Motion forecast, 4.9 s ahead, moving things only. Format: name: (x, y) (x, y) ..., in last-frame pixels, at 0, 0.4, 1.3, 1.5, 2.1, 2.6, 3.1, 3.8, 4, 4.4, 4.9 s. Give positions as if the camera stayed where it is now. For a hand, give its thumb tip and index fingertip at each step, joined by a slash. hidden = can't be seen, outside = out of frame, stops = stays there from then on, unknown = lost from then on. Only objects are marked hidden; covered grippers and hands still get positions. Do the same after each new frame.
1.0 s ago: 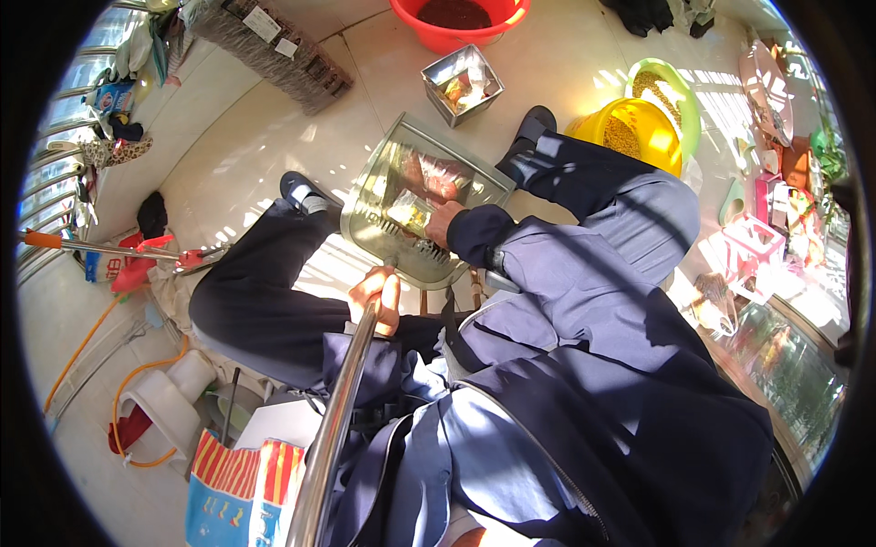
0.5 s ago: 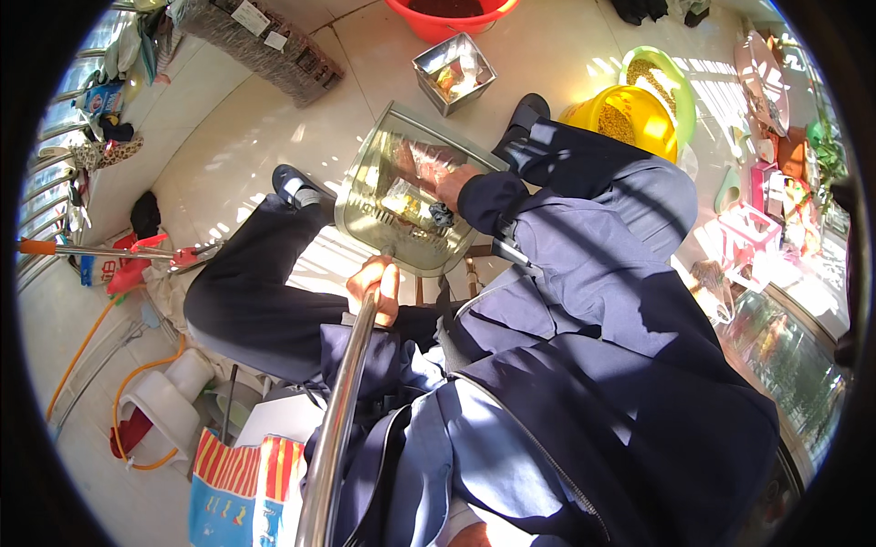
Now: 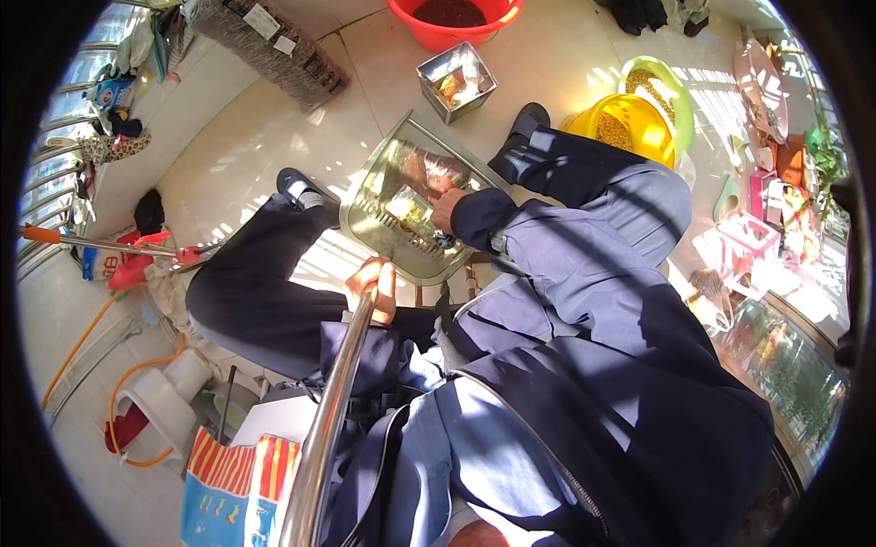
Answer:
translucent gray-green dustpan with long metal handle: (415, 205) (412, 203) (420, 205) (420, 204) (420, 205) (423, 206) (479, 170) (501, 108) (501, 84) (466, 61) (441, 55)
crumpled blue-gray cloth: (441, 235) (441, 212) (476, 90) (480, 79) (484, 93) (547, 72) (640, 95) (635, 114) (608, 118) (573, 119) (543, 120)
left hand: (387, 264)/(392, 271) (389, 263)/(393, 271) (389, 264)/(391, 268) (388, 265)/(392, 270) (388, 264)/(390, 270) (335, 276)/(351, 295) (339, 178)/(343, 218) (329, 113)/(334, 160) (303, 105)/(325, 149) (275, 111)/(309, 132) (252, 135)/(297, 128)
right hand: (437, 221)/(447, 220) (446, 207)/(455, 199) (481, 97)/(486, 87) (480, 98)/(487, 81) (481, 102)/(497, 98) (535, 71)/(536, 74) (634, 88)/(630, 86) (632, 107)/(623, 105) (604, 114)/(596, 120) (566, 116)/(571, 114) (534, 118)/(532, 115)

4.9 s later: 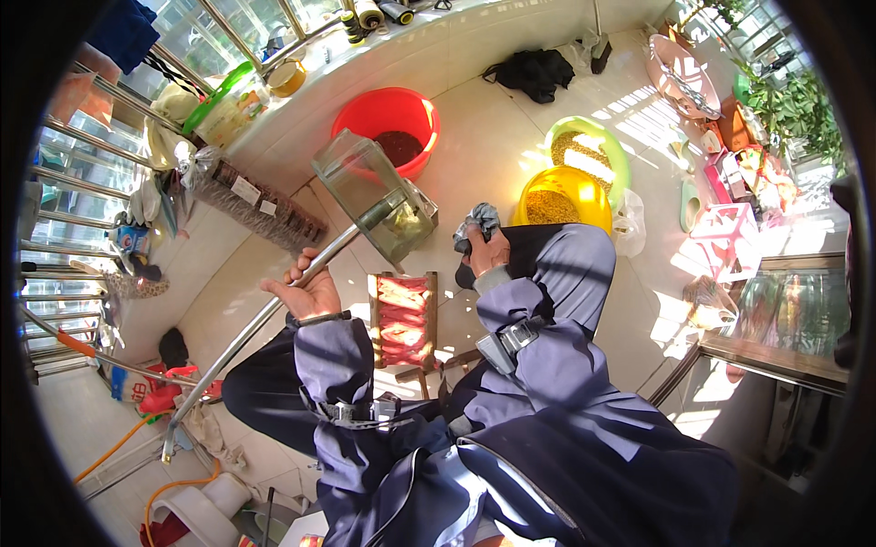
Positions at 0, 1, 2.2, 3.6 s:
translucent gray-green dustpan with long metal handle: (379, 202) (376, 206) (385, 204) (380, 309)
crumpled blue-gray cloth: (476, 226) (461, 186) (474, 184) (406, 350)
left hand: (258, 288)/(289, 282) (264, 292)/(295, 285) (269, 279)/(295, 290) (359, 359)/(358, 363)
right hand: (468, 227)/(467, 225) (450, 185)/(445, 191) (467, 182)/(460, 187) (420, 354)/(416, 340)

